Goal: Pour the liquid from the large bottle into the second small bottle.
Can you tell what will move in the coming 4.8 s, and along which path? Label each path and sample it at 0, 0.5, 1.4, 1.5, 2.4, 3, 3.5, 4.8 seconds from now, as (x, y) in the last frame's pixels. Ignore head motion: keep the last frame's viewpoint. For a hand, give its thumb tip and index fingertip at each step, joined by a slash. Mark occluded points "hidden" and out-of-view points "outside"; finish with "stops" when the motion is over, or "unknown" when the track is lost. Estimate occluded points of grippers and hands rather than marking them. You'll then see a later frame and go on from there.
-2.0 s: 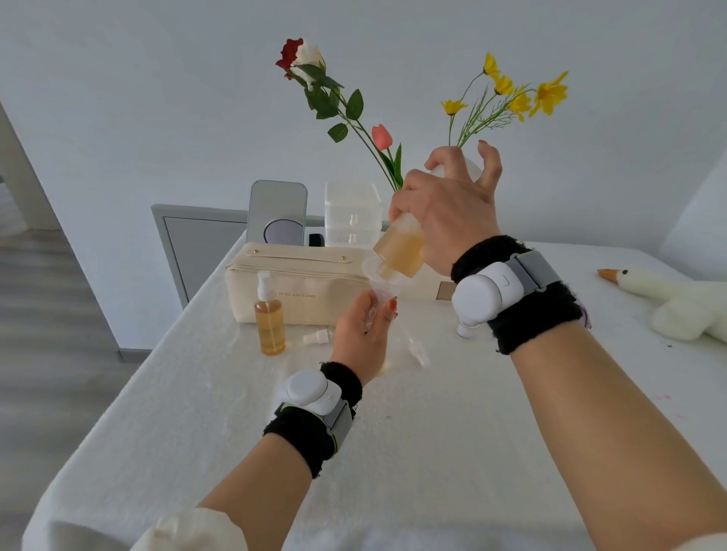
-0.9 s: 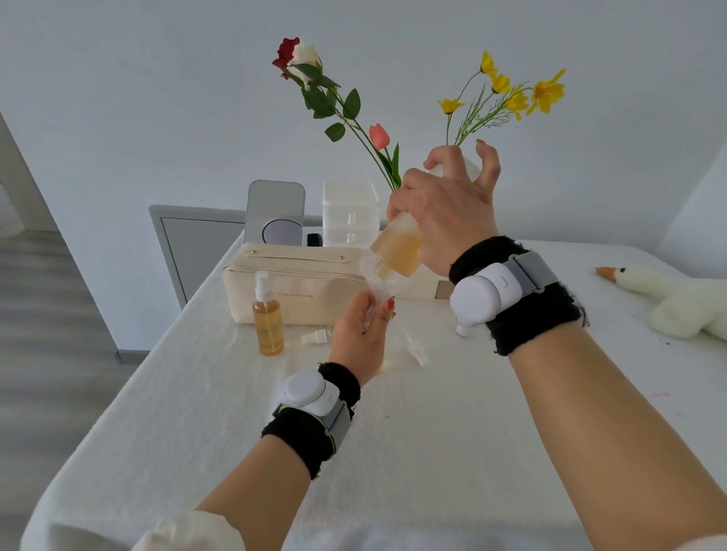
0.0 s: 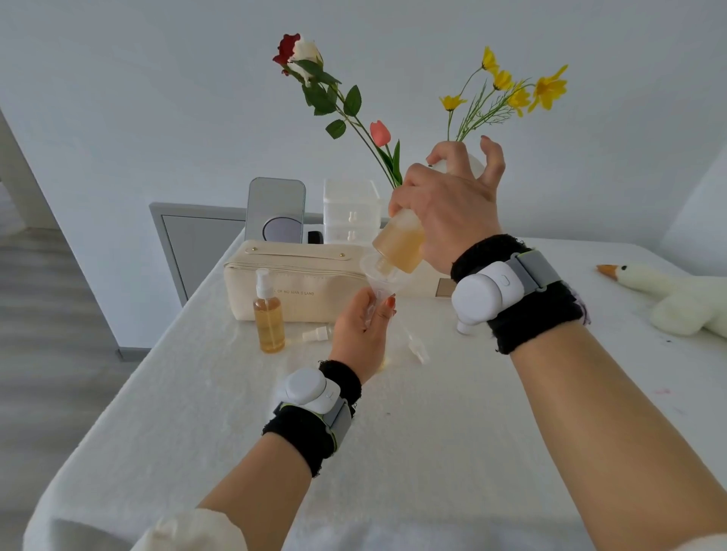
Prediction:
right hand: (442, 232)/(401, 214) (443, 234)/(404, 218) (437, 228)/(397, 215) (438, 231)/(399, 216) (433, 241)/(388, 225) (445, 236)/(401, 204) (435, 258)/(401, 204) (378, 198)/(405, 194)

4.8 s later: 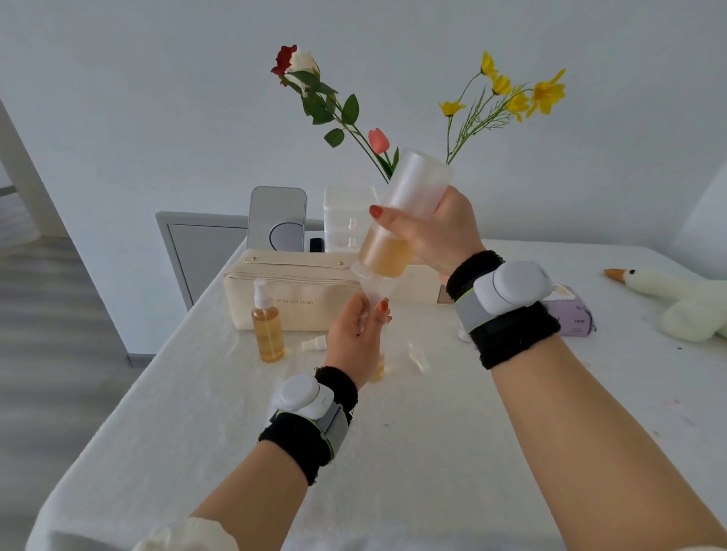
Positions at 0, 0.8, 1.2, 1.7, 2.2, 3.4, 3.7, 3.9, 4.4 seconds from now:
right hand: (372, 209)/(400, 203) (382, 200)/(410, 192) (381, 203)/(409, 196) stops

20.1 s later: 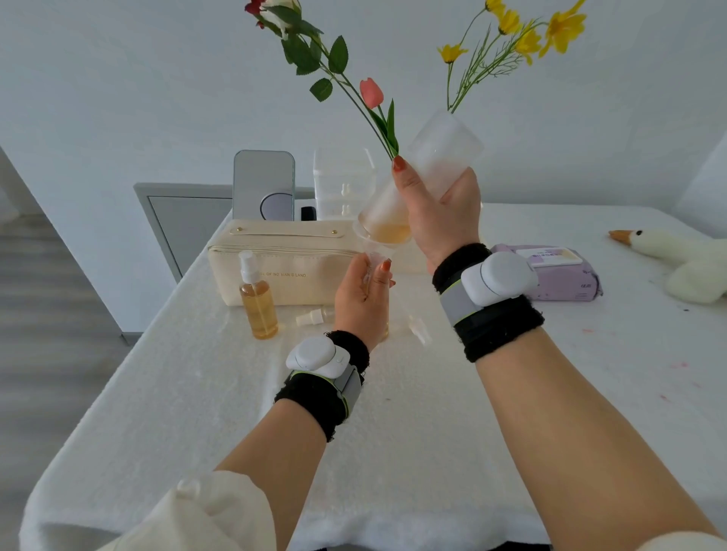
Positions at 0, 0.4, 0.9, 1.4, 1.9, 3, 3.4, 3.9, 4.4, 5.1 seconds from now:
large frosted bottle: (420, 177) (419, 177) (426, 168) (424, 172) (423, 171) (423, 171) (424, 172) (423, 174) (431, 173) (442, 198)
right hand: (395, 162)/(429, 164) (392, 159)/(426, 166) (396, 148)/(429, 156) (394, 155)/(428, 160) (395, 154)/(429, 158) (393, 153)/(426, 159) (394, 153)/(427, 160) (393, 158)/(424, 164) (403, 151)/(430, 163) (447, 156)/(441, 184)

